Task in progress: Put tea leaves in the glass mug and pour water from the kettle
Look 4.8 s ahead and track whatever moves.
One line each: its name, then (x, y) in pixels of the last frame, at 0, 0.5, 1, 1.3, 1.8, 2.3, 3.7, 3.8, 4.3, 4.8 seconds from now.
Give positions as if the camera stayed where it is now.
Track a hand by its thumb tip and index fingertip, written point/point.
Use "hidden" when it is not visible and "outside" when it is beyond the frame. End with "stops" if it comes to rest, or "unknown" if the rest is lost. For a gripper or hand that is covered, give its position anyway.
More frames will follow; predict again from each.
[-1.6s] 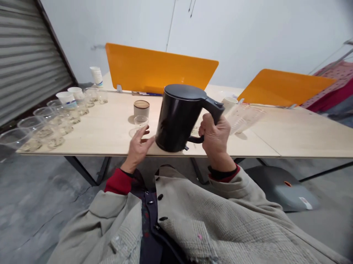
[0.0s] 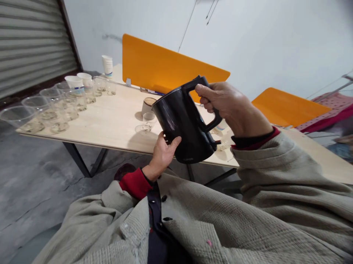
black electric kettle: (183, 123) (183, 123) (183, 123) (183, 124) (183, 123) (184, 122) hidden hidden (182, 95) (182, 95)
left hand: (180, 136)/(173, 132) (180, 135)/(172, 132) (180, 135)/(172, 133) (180, 136)/(172, 133) (180, 135)/(172, 133) (182, 136)/(174, 130) (144, 128)/(141, 123) (143, 127)/(140, 122) (145, 126)/(139, 118) (153, 127)/(144, 113)
right hand: (190, 85)/(204, 94) (187, 85)/(200, 94) (185, 89)/(198, 94) (187, 89)/(199, 95) (185, 89)/(198, 94) (198, 87)/(205, 98) unknown

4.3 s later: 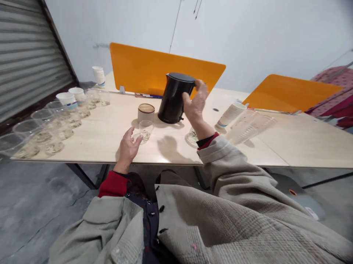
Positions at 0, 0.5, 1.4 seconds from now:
left hand: (143, 135)/(135, 127) (151, 135)/(140, 121) (153, 138)/(148, 129)
right hand: (183, 92)/(191, 81) (141, 114)/(144, 101) (146, 111)/(148, 110)

